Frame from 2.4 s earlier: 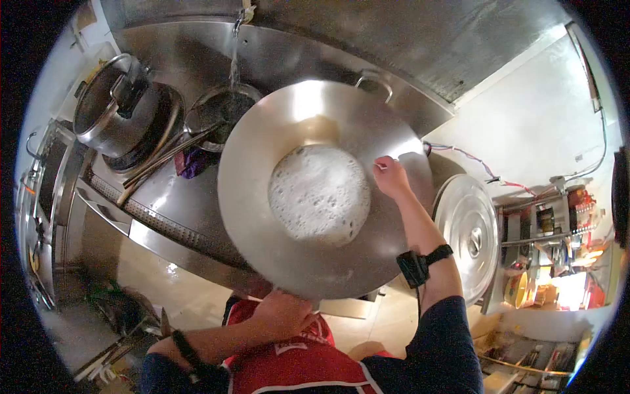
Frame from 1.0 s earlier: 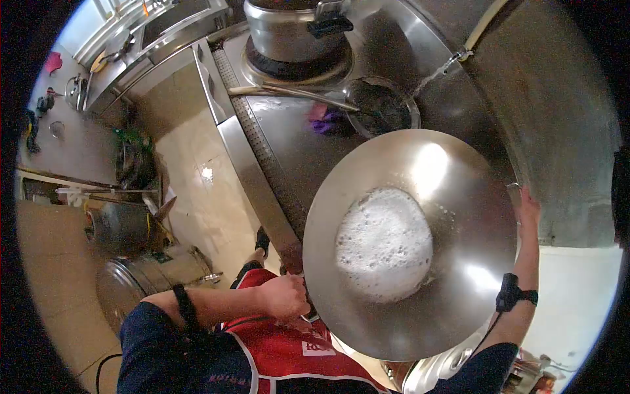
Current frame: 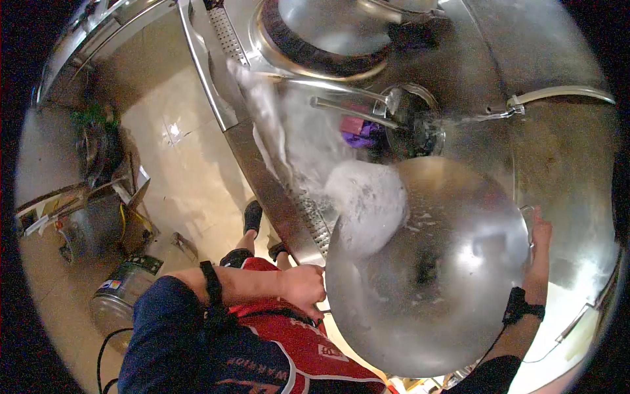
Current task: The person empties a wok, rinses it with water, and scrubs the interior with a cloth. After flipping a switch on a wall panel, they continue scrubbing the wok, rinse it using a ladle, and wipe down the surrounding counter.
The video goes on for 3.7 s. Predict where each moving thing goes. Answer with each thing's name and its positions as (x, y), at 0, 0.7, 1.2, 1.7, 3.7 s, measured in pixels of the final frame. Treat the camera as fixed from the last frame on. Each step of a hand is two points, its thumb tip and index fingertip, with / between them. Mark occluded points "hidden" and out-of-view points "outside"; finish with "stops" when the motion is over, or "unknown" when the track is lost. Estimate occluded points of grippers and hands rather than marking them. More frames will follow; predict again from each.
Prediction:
large steel wok: (426, 266) (454, 260) (430, 249) (421, 239) (433, 232)
long-handled steel water ladle: (379, 119) (379, 119) (379, 119) (379, 119) (478, 155)
left hand: (319, 317)/(309, 298) (340, 310)/(330, 294) (372, 312)/(367, 300) (420, 320)/(416, 312) (475, 231)/(475, 230)
right hand: (526, 215)/(535, 219) (552, 152)/(564, 166) (529, 236)/(533, 237) (504, 234)/(505, 232) (325, 331)/(326, 332)

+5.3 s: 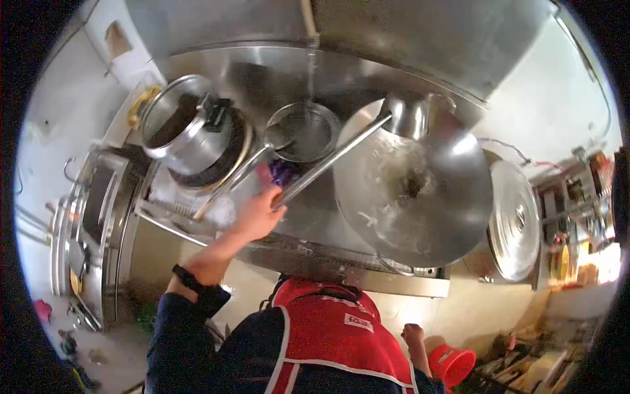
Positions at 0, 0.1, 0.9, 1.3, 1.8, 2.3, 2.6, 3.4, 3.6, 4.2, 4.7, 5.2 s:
large steel wok: (412, 183) (412, 183) (412, 183) (412, 183) (412, 183) (409, 183) (407, 184) (408, 185) (401, 192) (410, 179) (412, 171) (414, 180)
long-handled steel water ladle: (364, 134) (335, 126) (306, 143) stops
dark red scouring pad: (264, 174) (264, 174) (264, 174) (263, 147) (414, 173) (423, 168) (385, 169) (394, 178) (424, 216) (417, 204) (477, 180) (407, 190)
left hand: (285, 206)/(280, 193) (285, 208)/(278, 200) (273, 175)/(269, 164) (260, 155)/(256, 148) (366, 188)/(364, 174) (422, 265)/(410, 260) (425, 262)/(406, 260) (422, 257)/(408, 252) (410, 277)/(396, 273) (424, 246)/(415, 241) (429, 233)/(418, 228) (433, 246)/(422, 242)
right hand: (403, 329)/(406, 331) (401, 331)/(404, 333) (384, 350)/(380, 352) (407, 346)/(406, 343) (428, 244)/(429, 240) (406, 173)/(410, 170) (376, 186)/(375, 176) (390, 199)/(383, 182) (419, 234)/(409, 228) (402, 218)/(402, 219) (473, 200)/(471, 195) (402, 204)/(397, 196)

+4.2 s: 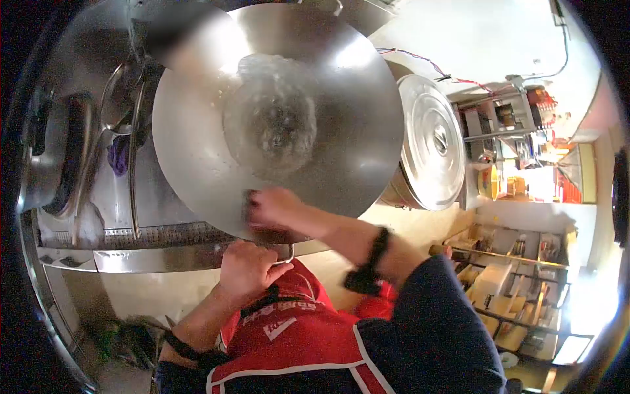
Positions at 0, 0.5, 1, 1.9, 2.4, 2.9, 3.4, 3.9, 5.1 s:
large steel wok: (279, 123) (280, 111) (286, 123) (274, 134) (277, 135) (277, 141) (282, 141) (282, 141) (284, 134)
dark red scouring pad: (256, 211) (374, 140) (258, 161) (312, 143) (241, 25) (288, 19) (192, 238) (209, 210) (305, 203)
left hand: (286, 268)/(269, 264) (289, 246)/(269, 243) (302, 260)/(284, 257) (287, 293)/(262, 296) (292, 296)/(267, 292) (284, 302)/(270, 299) (293, 305)/(269, 307) (289, 301)/(267, 303) (288, 295)/(268, 294)
right hand: (254, 213)/(258, 209) (372, 160)/(367, 151) (264, 171)/(257, 158) (317, 154)/(309, 136) (239, 34)/(243, 32) (285, 12)/(285, 14) (226, 230)/(213, 234) (240, 209)/(228, 204) (323, 196)/(314, 192)

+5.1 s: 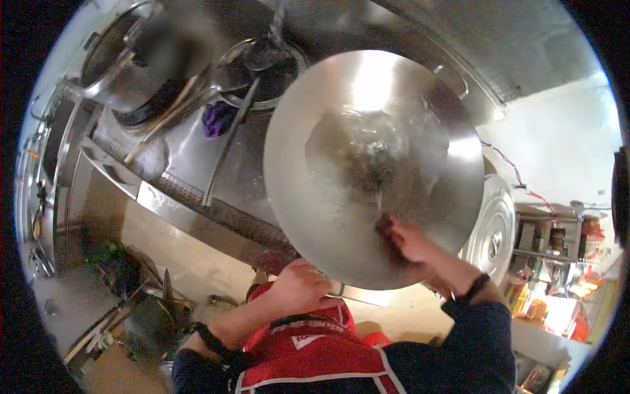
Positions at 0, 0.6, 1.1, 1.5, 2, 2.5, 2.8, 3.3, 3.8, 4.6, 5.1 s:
dark red scouring pad: (388, 230) (347, 64) (389, 257) (373, 244) (367, 249) (454, 153) (430, 89) (353, 199) (390, 211) (350, 222) (362, 221)
right hand: (393, 234)/(386, 228) (326, 77)/(340, 53) (391, 259)/(385, 247) (381, 255)/(374, 243) (373, 260)/(371, 248) (454, 165)/(445, 154) (431, 107)/(420, 90) (356, 211)/(349, 193) (380, 223)/(379, 200) (352, 227)/(347, 199) (355, 229)/(354, 201)

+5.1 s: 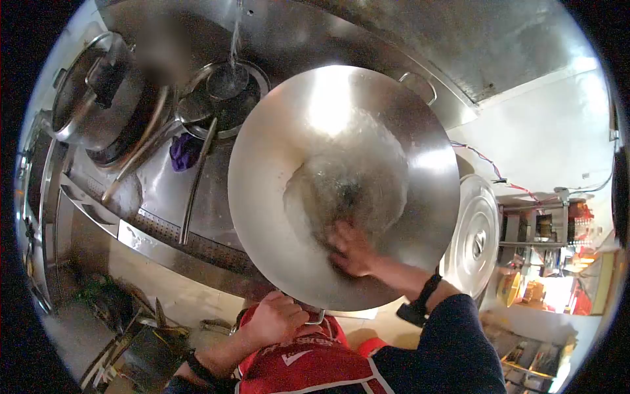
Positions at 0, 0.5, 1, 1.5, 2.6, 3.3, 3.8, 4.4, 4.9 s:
large steel wok: (344, 187) (340, 181) (348, 167) stops
dark red scouring pad: (340, 241) (377, 185) (339, 182) (313, 225) (382, 265) (285, 233) (343, 248) (229, 223) (150, 198)
left hand: (316, 327)/(296, 323) (313, 323)/(293, 317) (180, 332)/(167, 327) (175, 346)/(176, 347) (145, 313)/(145, 321) (189, 347)/(187, 355) (164, 338)/(162, 334) (133, 318)/(135, 316) (101, 288)/(100, 287)
right hand: (334, 249)/(329, 222) (368, 202)/(363, 180) (341, 200)/(342, 181) (317, 237)/(319, 227) (394, 284)/(397, 275) (316, 261)/(310, 259) (357, 269)/(359, 264) (304, 264)/(317, 256) (144, 209)/(145, 191)

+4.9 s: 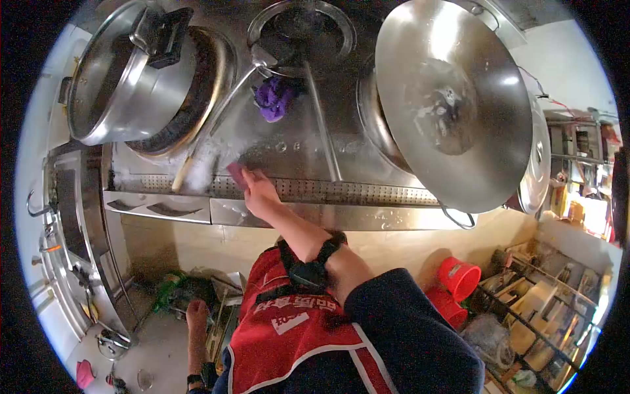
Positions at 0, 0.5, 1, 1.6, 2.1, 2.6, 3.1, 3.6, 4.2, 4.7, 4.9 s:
large steel wok: (453, 105) (453, 105) (453, 105) (453, 105) (453, 105) (454, 122) (454, 130) (473, 138) (487, 137) (493, 128) (499, 121)
dark red scouring pad: (239, 174) (337, 160) (285, 145) (227, 183) stops
left hand: (205, 302)/(203, 301) (200, 287)/(201, 289) (200, 288)/(201, 288) (220, 247)/(219, 248) (439, 245)/(439, 224) (510, 264)/(492, 263) (477, 281)/(471, 282) (451, 298)/(440, 289) (428, 293)/(413, 283) (423, 288)/(405, 281) (427, 284)/(410, 275)
right hand: (251, 190)/(246, 168) (331, 175)/(332, 156) (276, 162)/(275, 136) (275, 216)/(273, 195) (482, 129)/(481, 125) (532, 52)/(535, 50) (538, 47)/(535, 55) (555, 53)/(556, 68) (562, 35)/(567, 50) unknown

